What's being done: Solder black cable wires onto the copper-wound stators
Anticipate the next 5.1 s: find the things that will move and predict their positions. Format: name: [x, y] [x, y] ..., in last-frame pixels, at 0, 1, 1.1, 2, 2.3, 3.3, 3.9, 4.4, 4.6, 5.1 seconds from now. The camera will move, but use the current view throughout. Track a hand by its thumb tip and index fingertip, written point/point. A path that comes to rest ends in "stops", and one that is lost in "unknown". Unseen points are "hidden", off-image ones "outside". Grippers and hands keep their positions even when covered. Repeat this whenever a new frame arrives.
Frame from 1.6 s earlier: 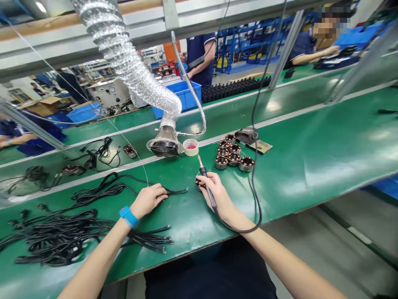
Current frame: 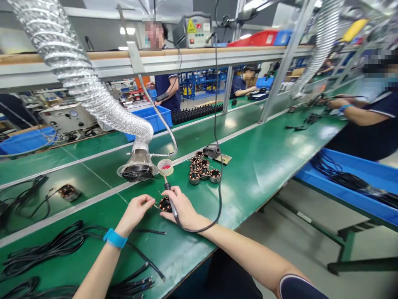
grey soldering iron: [170, 199] [164, 197] [165, 197] [163, 193] [155, 192] [157, 192] [154, 195] [158, 193] [171, 188] [171, 193]
copper-wound stator: [166, 204] [159, 203] [159, 203] [159, 199] [152, 197] [156, 201] stops
bundled black power cable: [56, 247] [56, 247] [56, 247] [56, 243] [54, 242] [56, 239] [59, 237] [61, 236] stops
left hand: [157, 199]/[153, 206] [153, 200]/[151, 205] [152, 198]/[152, 204] [146, 203]/[149, 201] [146, 204]/[148, 205] [145, 203]/[147, 205] [151, 208]/[151, 212] [147, 201]/[146, 207] stops
right hand: [164, 216]/[162, 195] [161, 210]/[155, 197] [162, 210]/[155, 197] [160, 205]/[153, 192] [150, 200]/[146, 191] [150, 201]/[149, 192] [150, 203]/[144, 196] [154, 196]/[148, 190] [164, 186]/[159, 187] [163, 190]/[158, 198]

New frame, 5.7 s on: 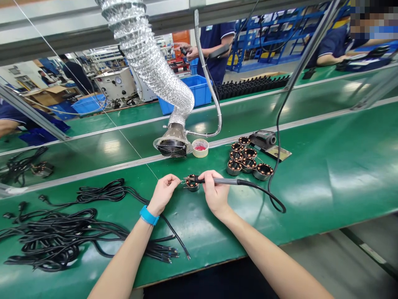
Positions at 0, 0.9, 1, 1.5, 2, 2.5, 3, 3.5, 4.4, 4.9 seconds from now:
grey soldering iron: [211, 181] [186, 180] [186, 180] [190, 180] [212, 188] [210, 186] [213, 185] [193, 180] [188, 185] [213, 190]
left hand: [181, 179]/[180, 184] [183, 181]/[180, 187] [183, 181]/[181, 187] [182, 183]/[180, 188] [183, 183]/[181, 190] [184, 183]/[181, 190] [184, 182]/[181, 190] [183, 182]/[180, 189] [183, 184]/[181, 193] [185, 187]/[181, 194]
right hand: [207, 172]/[199, 179] [185, 183]/[175, 175] [185, 184]/[174, 177] [188, 182]/[179, 175] [204, 180]/[197, 189] [205, 177]/[196, 187] [207, 176]/[198, 185] [188, 181]/[183, 176] [187, 188]/[176, 183] [204, 180]/[198, 188]

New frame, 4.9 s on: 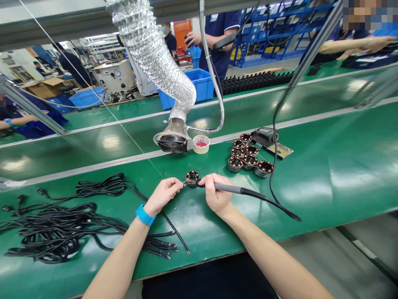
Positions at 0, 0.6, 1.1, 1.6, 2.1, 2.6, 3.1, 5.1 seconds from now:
grey soldering iron: [215, 186] [210, 186] [214, 185] [204, 191] [200, 189] [214, 184] [215, 170] [185, 177]
bundled black power cable: [109, 186] [109, 186] [109, 185] [109, 186] [108, 186] [108, 186] [110, 186] [96, 190]
left hand: [185, 183]/[181, 190] [185, 182]/[181, 189] [185, 182]/[182, 188] [185, 181]/[181, 188] [184, 181]/[181, 187] [183, 183]/[179, 189] [182, 185]/[179, 189] [179, 181]/[176, 180]
right hand: [206, 176]/[199, 185] [203, 177]/[196, 188] [207, 175]/[199, 185] [195, 183]/[194, 195] [191, 183]/[191, 194] [207, 175]/[200, 189] [210, 163]/[203, 160] [151, 182]/[149, 172]

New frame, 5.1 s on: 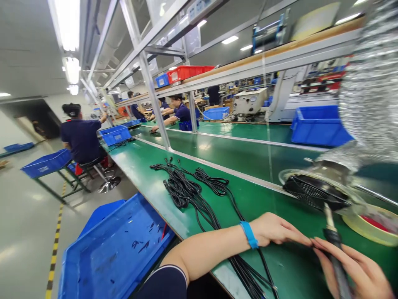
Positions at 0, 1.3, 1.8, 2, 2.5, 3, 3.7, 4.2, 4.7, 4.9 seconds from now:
grey soldering iron: [336, 253] outside outside [341, 286] outside outside [373, 297] [349, 283] [352, 284] [381, 295]
copper-wound stator: hidden outside outside outside [349, 289] [343, 282] [334, 282] [331, 284] [325, 279] [355, 293]
left hand: [317, 248]/[307, 242] [292, 226]/[290, 227] unknown
right hand: [270, 216]/[266, 203] outside outside outside/[326, 276] [334, 295]/[349, 279] outside/[366, 275] [309, 289]/[343, 274] [309, 288]/[330, 267] [313, 292]/[332, 274] [329, 293]/[334, 274]

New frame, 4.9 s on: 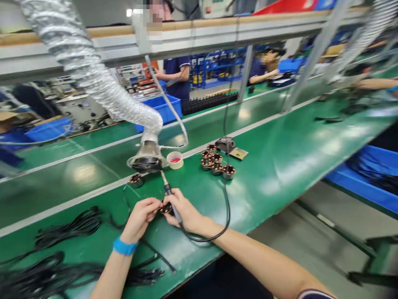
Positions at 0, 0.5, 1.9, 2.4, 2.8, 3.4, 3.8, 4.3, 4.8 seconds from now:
grey soldering iron: [171, 198] [164, 200] [174, 192] [174, 192] [166, 193] [156, 191] [158, 193] stops
copper-wound stator: [167, 208] [158, 210] [167, 198] [167, 199] [161, 201] [156, 205] [157, 203] [157, 205] [155, 207]
bundled black power cable: [83, 280] [83, 280] [83, 280] [71, 281] [49, 289] [47, 293] [55, 288] [56, 286] [62, 280]
left hand: [155, 207]/[155, 211] [150, 196]/[154, 194] [147, 251]/[150, 237] [160, 260]/[156, 254] [143, 219]/[146, 215] [141, 209]/[145, 205] [143, 205]/[145, 207] [145, 207]/[146, 212] [142, 203]/[144, 206]
right hand: [162, 220]/[157, 209] [160, 219]/[155, 208] [166, 205]/[165, 195] [166, 205]/[165, 195] [161, 208]/[159, 201] [144, 200]/[146, 197] [143, 205]/[145, 198] [149, 202]/[147, 201] [152, 199]/[145, 198]

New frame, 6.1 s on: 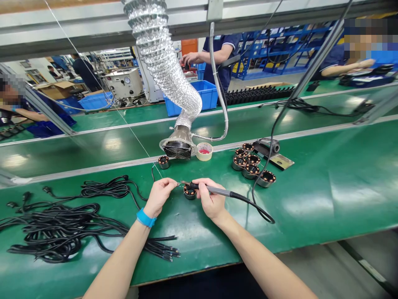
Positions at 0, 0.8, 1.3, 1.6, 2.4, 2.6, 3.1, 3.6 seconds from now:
grey soldering iron: [208, 189] [190, 222] [182, 209] [183, 207] [187, 208] [187, 207] [190, 205] [219, 181]
right hand: [200, 183]/[193, 184] [183, 212]/[178, 212] [178, 203]/[173, 200] [178, 202]/[173, 200] [179, 204]/[173, 206] [179, 204]/[173, 206] [182, 201]/[176, 204] [214, 175]/[205, 176]

